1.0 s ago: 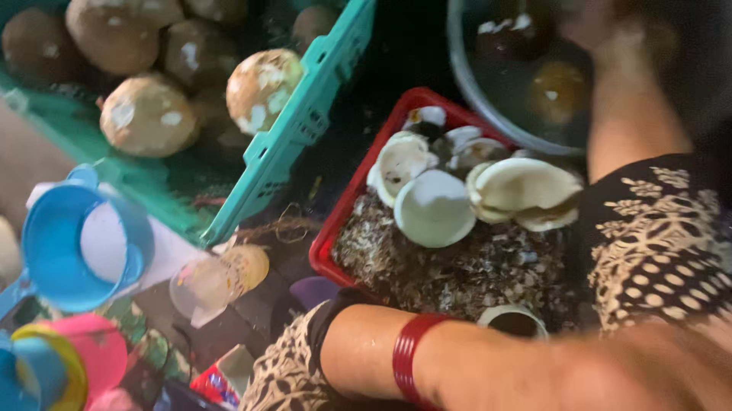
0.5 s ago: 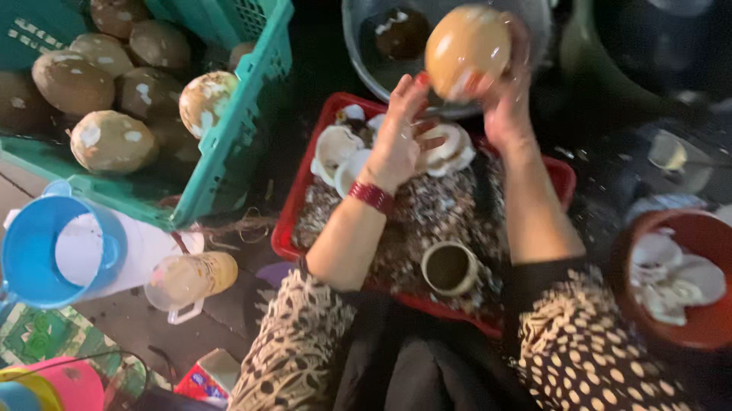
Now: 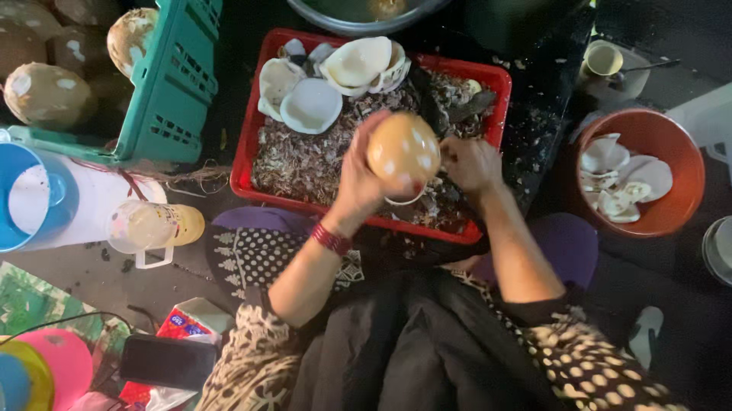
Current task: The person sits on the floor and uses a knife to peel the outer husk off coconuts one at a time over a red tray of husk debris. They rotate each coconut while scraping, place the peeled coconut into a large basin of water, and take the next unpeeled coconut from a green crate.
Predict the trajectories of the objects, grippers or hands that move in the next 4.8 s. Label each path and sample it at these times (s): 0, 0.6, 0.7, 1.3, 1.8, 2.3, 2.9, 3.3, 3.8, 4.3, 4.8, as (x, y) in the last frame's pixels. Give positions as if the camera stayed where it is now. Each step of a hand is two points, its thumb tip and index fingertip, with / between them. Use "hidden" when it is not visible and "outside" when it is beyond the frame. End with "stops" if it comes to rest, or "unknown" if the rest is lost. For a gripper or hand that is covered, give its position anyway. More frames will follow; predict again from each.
wet tan coconut with white spots: (403, 152) (417, 170) (412, 170) (405, 168) (403, 171) (398, 165) (407, 168) stops
large dark knife: (430, 108) (459, 124) (468, 115) (424, 177) (449, 195) (449, 199) (445, 141) (452, 119) stops
small hand peeler: hidden hidden hidden hidden hidden hidden hidden hidden (454, 157) (417, 148) (412, 143)
left hand: (416, 185)/(384, 116) (422, 206)/(413, 136) (427, 199)/(409, 133) (418, 198)/(400, 132) (420, 198)/(393, 136) (414, 200)/(376, 135) (397, 199)/(402, 153) (410, 206)/(392, 133) (418, 201)/(395, 132) (418, 190)/(396, 136) (426, 201)/(400, 141)
right hand: (446, 159)/(444, 149) (446, 142)/(448, 132) (454, 142)/(459, 129) (419, 187)/(432, 141) (425, 154)/(433, 137) (431, 166)/(428, 186) (435, 142)/(445, 132) (455, 155)/(448, 147) (454, 161)/(449, 156) (423, 168)/(419, 163) (418, 165)/(415, 161)

